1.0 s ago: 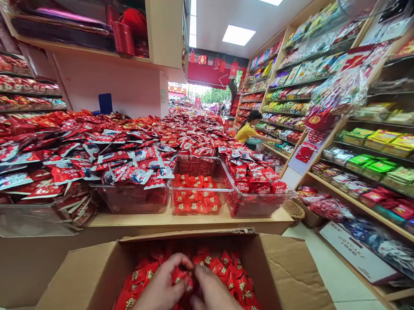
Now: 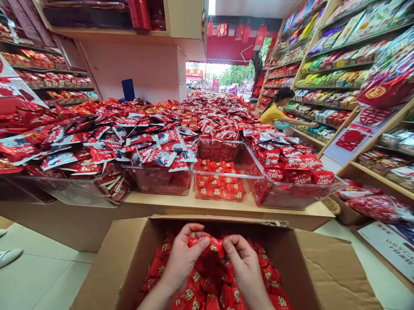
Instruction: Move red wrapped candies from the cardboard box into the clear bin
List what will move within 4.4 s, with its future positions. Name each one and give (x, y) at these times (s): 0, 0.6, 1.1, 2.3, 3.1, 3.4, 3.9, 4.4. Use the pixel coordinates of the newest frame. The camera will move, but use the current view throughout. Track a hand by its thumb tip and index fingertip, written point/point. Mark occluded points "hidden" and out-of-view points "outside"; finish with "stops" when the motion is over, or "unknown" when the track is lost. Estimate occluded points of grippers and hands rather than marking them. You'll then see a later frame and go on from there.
red wrapped candy with gold print: hidden hidden hidden (213, 253) (224, 249) (223, 245) (225, 252) (226, 255)
left hand: (210, 237)/(203, 230) (213, 242)/(207, 232) (218, 248)/(211, 237) (219, 257)/(214, 240) (220, 249)/(219, 244) (215, 243)/(217, 238) (223, 255)/(216, 237) (221, 252)/(216, 237)
right hand: (225, 242)/(224, 247) (222, 248)/(222, 242) (223, 251)/(228, 256) (198, 183)/(200, 185) (231, 246)/(229, 243) (237, 253)/(232, 250) (232, 248)/(230, 246) (229, 254)/(226, 248)

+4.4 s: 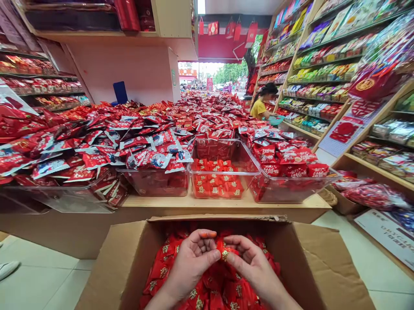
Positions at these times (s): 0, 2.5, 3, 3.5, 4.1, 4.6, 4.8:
left hand: (221, 249)/(215, 234) (231, 277)/(232, 271) (236, 303)/(241, 295) (240, 303)/(243, 300) (224, 245)/(228, 249) (233, 259)/(229, 250) (234, 264)/(234, 255)
right hand: (228, 250)/(226, 244) (212, 161)/(215, 163) (199, 166)/(202, 169) (243, 269)/(233, 268) (234, 251)/(234, 242) (234, 256)/(235, 248) (232, 259)/(230, 244)

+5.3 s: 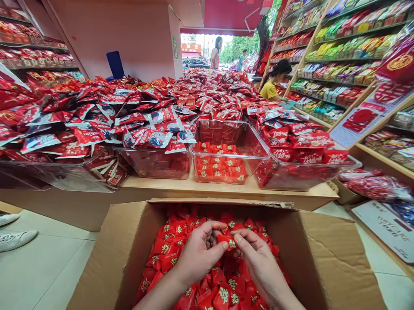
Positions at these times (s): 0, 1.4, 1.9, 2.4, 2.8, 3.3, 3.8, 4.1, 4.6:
red wrapped candy with gold print: hidden hidden hidden hidden (227, 244) (228, 244) (228, 238) stops
right hand: (236, 236)/(234, 233) (214, 142)/(216, 143) (214, 138)/(216, 139) (229, 251)/(224, 253) (231, 243)/(229, 235) (228, 255)/(227, 241) (234, 240)/(234, 245) (235, 241)/(234, 244) (238, 251)/(232, 253)

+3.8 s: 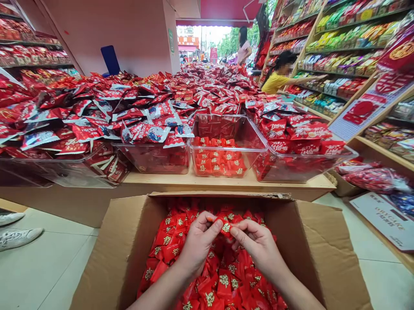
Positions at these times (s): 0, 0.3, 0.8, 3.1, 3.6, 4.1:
left hand: (223, 221)/(218, 225) (221, 220)/(219, 217) (219, 220)/(215, 217) unknown
right hand: (232, 230)/(232, 235) (233, 231)/(233, 234) (236, 240)/(230, 241) (218, 128)/(219, 125) (219, 123)/(222, 124) unknown

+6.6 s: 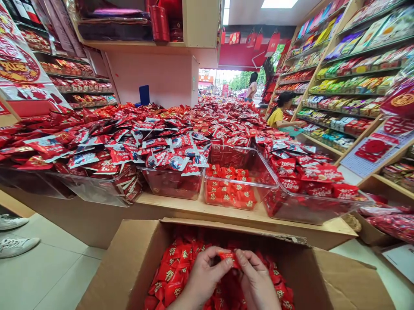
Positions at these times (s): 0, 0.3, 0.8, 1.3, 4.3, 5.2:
left hand: (235, 260)/(234, 258) (228, 254)/(228, 253) (233, 257)/(228, 256) (231, 257)/(226, 253) (233, 262)/(228, 252) (229, 255)/(227, 255)
right hand: (239, 255)/(239, 258) (234, 255)/(233, 254) (241, 251)/(241, 255) (232, 260)/(232, 251) unknown

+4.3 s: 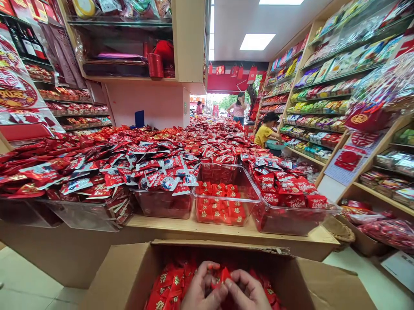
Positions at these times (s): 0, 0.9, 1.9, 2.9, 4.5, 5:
left hand: (225, 281)/(221, 272) (220, 274)/(219, 274) (227, 287)/(226, 283) (224, 276)/(222, 275) unknown

